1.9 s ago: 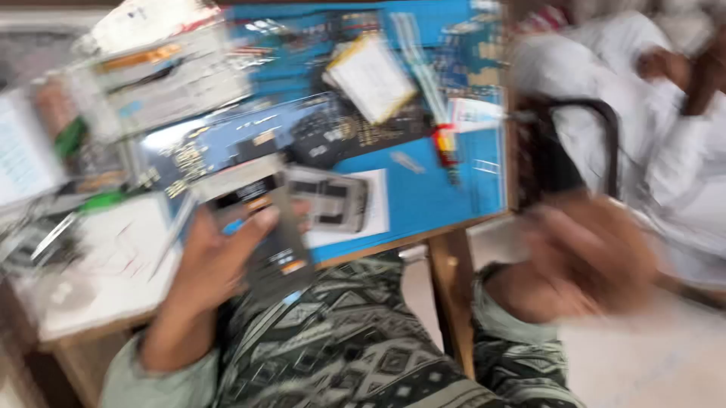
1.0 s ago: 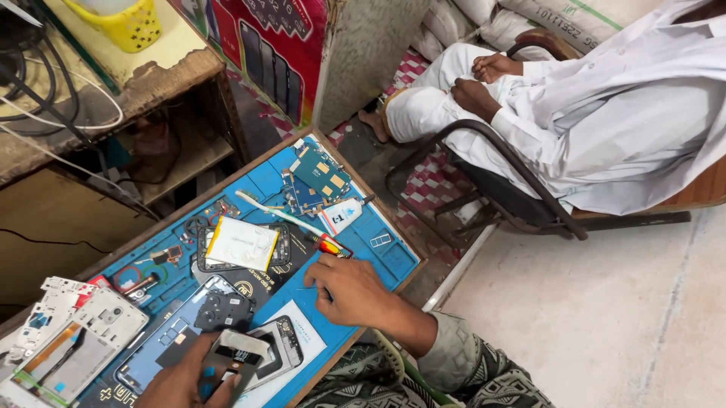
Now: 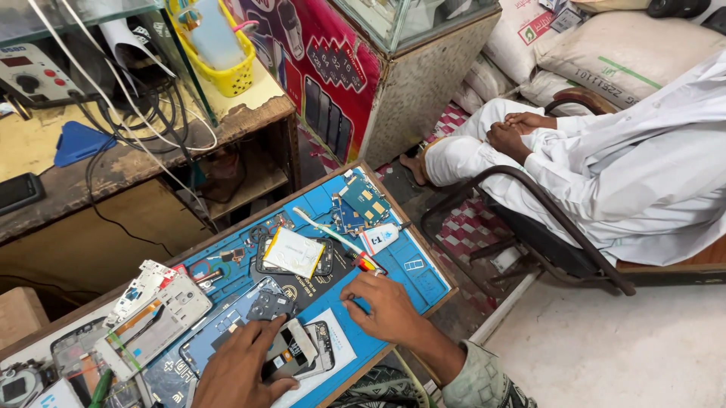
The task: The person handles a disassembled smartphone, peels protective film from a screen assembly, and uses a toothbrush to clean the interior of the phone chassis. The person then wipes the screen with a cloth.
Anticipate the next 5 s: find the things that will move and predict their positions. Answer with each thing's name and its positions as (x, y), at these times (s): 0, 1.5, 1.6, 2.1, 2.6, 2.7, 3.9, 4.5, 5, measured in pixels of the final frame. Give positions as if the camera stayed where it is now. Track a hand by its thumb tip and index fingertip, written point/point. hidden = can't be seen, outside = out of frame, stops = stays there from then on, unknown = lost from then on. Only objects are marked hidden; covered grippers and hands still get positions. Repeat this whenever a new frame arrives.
phone screen assembly: (281, 355) (252, 369) (252, 370) (252, 371) (252, 371) (252, 372) (252, 366) stops
left hand: (294, 391)/(282, 312) (304, 385)/(299, 369) (300, 379)/(297, 369) (294, 377)/(295, 370) (294, 370)/(296, 361) (293, 368)/(296, 359) (301, 373)/(301, 366) (307, 357)/(300, 352) (306, 354)/(298, 349)
right hand: (347, 306)/(345, 298) (332, 352)/(324, 344) (332, 352)/(323, 341) (338, 353)/(333, 345) (327, 359)/(321, 353) (328, 359)/(321, 351) (330, 363)/(324, 358) (329, 349)/(322, 344) (327, 348)/(321, 345)

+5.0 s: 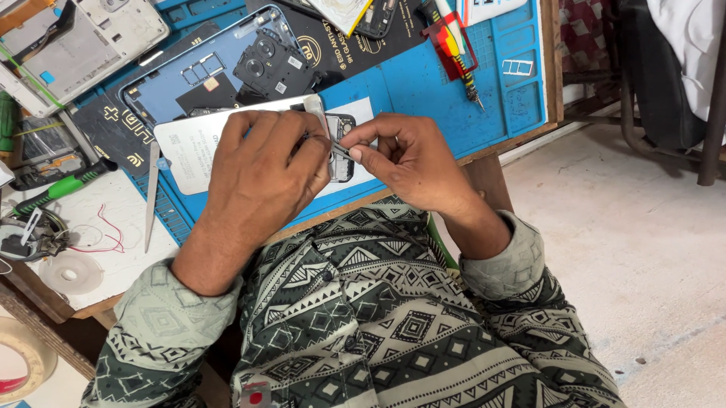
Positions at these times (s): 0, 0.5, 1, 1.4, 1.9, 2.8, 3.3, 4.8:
phone screen assembly: (243, 144) (240, 142) (243, 143) (249, 142) (259, 146) (273, 153) (259, 161) (232, 61)
small scalpel blade: (341, 148) (342, 153) (342, 151) (350, 144) (404, 80) (405, 92) hidden hidden
left hand: (325, 154)/(317, 145) (322, 154)/(314, 148) (323, 157)/(316, 153) (324, 166)/(322, 154) (327, 194)/(320, 155) (272, 191)/(276, 115) (268, 203)/(264, 126) (313, 160)/(263, 101)
right hand: (354, 152)/(346, 146) (364, 154)/(356, 153) (359, 152)/(351, 149) (372, 148)/(366, 142) (405, 111)/(416, 88) (330, 192)/(331, 120) (354, 138)/(345, 86) (353, 112)/(342, 102)

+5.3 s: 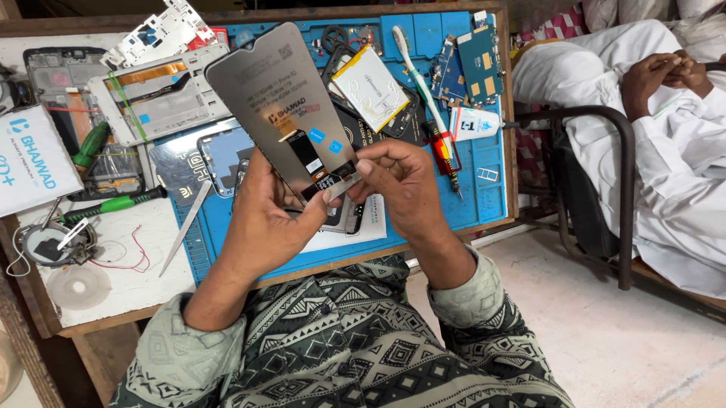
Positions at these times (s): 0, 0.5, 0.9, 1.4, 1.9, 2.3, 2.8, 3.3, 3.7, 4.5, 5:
phone screen assembly: (286, 113) (282, 106) (287, 107) (287, 105) (288, 106) (293, 104) (290, 105) (290, 104) (294, 108) (317, 102) (347, 128)
left hand: (324, 196)/(304, 145) (333, 185)/(308, 138) (337, 184)/(317, 147) (339, 181)/(318, 147) (344, 170)/(334, 159) (339, 179)/(311, 134) (336, 178)/(306, 136) (333, 173)/(305, 133) (330, 175)/(306, 132) (337, 190)/(301, 118) (302, 187)/(299, 145)
right hand: (364, 165)/(356, 160) (363, 173)/(354, 157) (358, 170)/(355, 162) (360, 162)/(356, 160) (357, 164)/(355, 159) (361, 163)/(360, 156) (369, 161)/(357, 152) (379, 157)/(358, 155) (375, 170)/(359, 153) (367, 170)/(362, 150) (380, 193)/(374, 153)

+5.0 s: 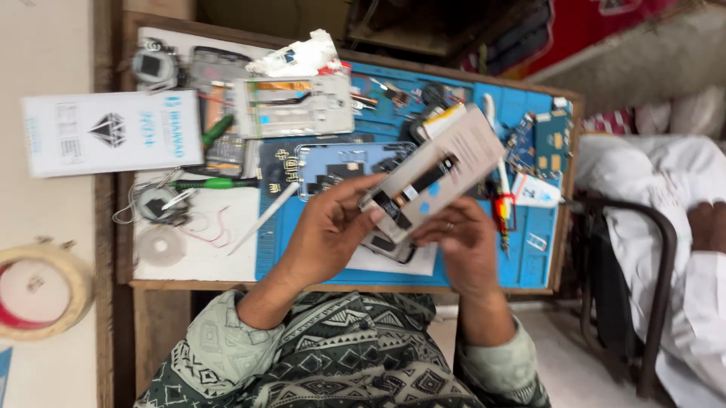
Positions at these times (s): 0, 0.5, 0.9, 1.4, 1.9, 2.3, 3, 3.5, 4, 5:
phone screen assembly: (431, 172) (401, 233) (394, 230) (376, 238) (373, 234) (376, 233) (306, 283) (254, 307) (286, 284) (375, 237)
small scalpel blade: (178, 198) (178, 198) (178, 198) (178, 198) (178, 198) (178, 198) (178, 198) hidden hidden (416, 225)
left hand: (381, 212)/(388, 175) (346, 230)/(362, 209) (338, 209)/(341, 211) (338, 208)/(336, 213) (344, 204)/(343, 206) (350, 205)/(352, 190) (292, 233)/(298, 221) (256, 257)/(247, 237) (319, 245)/(300, 219) (414, 235)/(410, 195)
right hand: (443, 235)/(443, 199) (439, 242)/(441, 193) (419, 256)/(435, 205) (400, 273)/(415, 223) (386, 271)/(409, 212) (382, 275)/(410, 216) (346, 177)/(337, 163) (204, 212)/(179, 207) (314, 156)/(301, 143) (428, 237)/(428, 229)

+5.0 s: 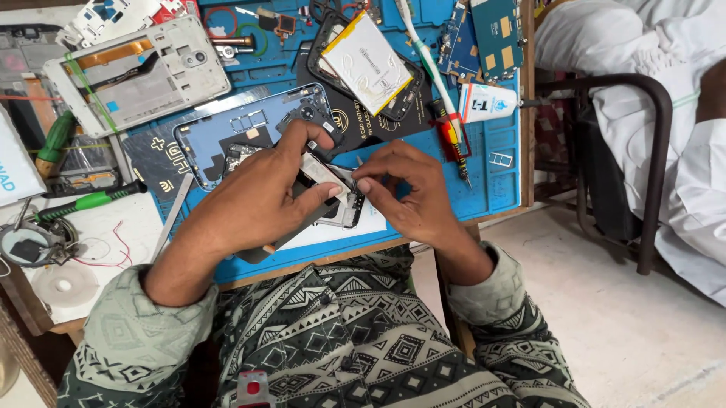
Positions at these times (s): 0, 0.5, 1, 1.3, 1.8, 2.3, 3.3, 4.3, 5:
phone screen assembly: (293, 204) (297, 205) (301, 189) (299, 177) (291, 178) (288, 168) (296, 171) (300, 165) (299, 165)
small scalpel blade: (349, 172) (352, 175) (377, 170) (371, 170) (378, 170) (378, 173) (358, 181) (357, 183) (353, 187)
black phone chassis with exposed interior: (298, 185) (298, 185) (306, 169) (305, 156) stops
left hand: (336, 189)/(324, 142) (342, 187)/(330, 137) (348, 179)/(343, 106) (358, 197)/(353, 106) (343, 197)/(355, 116) (341, 193)/(361, 122) (358, 183)/(353, 171) stops
right hand: (361, 184)/(358, 175) (361, 190)/(361, 181) (383, 176)/(380, 162) (377, 176)/(379, 158) (378, 176)/(383, 158) (382, 177)/(384, 162) (372, 184)/(374, 173) (367, 190)/(375, 188) (363, 192)/(372, 186)

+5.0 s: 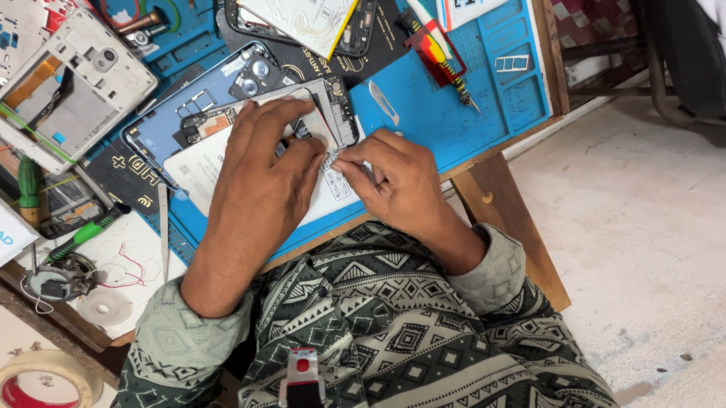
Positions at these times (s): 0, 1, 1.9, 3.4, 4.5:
phone screen assembly: (250, 155) (250, 157) (257, 152) (246, 162) (243, 182)
small scalpel blade: (332, 159) (362, 150) hidden hidden hidden
left hand: (321, 161)/(318, 147) (323, 171)/(318, 156) (317, 186)/(312, 173) (251, 249)/(249, 242) (195, 275)/(194, 258)
right hand: (337, 166)/(345, 157) (363, 154)/(371, 150) (350, 159)/(329, 146) (341, 166)/(339, 128) (305, 201)/(266, 134)

